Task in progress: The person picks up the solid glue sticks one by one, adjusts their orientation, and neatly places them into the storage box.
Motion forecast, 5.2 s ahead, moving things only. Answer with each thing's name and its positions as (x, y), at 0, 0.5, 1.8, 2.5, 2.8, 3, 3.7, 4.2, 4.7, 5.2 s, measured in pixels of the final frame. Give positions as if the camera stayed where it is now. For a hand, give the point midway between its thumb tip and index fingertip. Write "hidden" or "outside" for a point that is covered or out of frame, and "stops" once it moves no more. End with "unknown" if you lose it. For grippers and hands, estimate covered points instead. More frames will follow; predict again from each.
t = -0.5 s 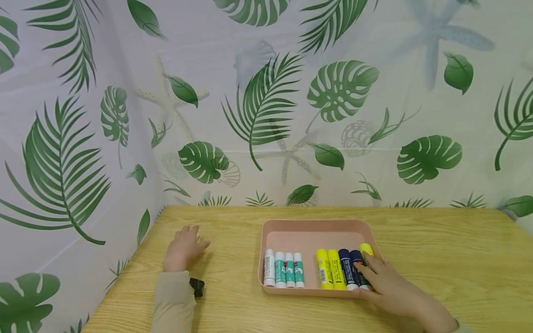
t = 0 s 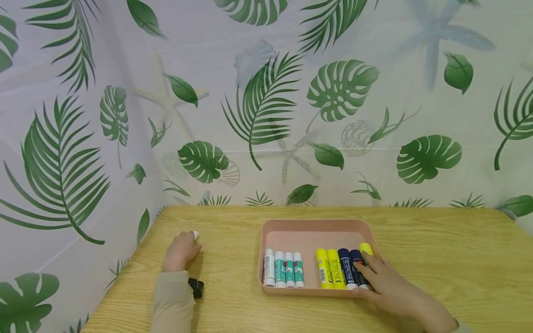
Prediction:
teal glue stick with white cap: (192, 240) (199, 244) (216, 228) (247, 227) (268, 229) (281, 233) (309, 246) (312, 255) (312, 263) (311, 267)
left hand: (210, 236) (213, 241) (230, 226) (258, 223) (278, 224) (290, 226) (314, 235) (317, 240) (316, 248) (315, 254)

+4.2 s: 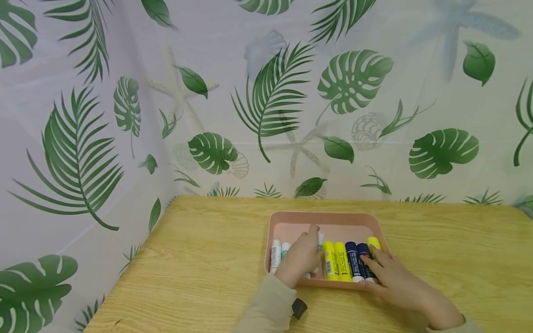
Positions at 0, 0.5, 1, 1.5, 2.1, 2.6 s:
teal glue stick with white cap: (319, 248) (319, 256) (318, 260) (316, 264) stops
left hand: (324, 234) (324, 242) (322, 247) (320, 251) (331, 231) (330, 232)

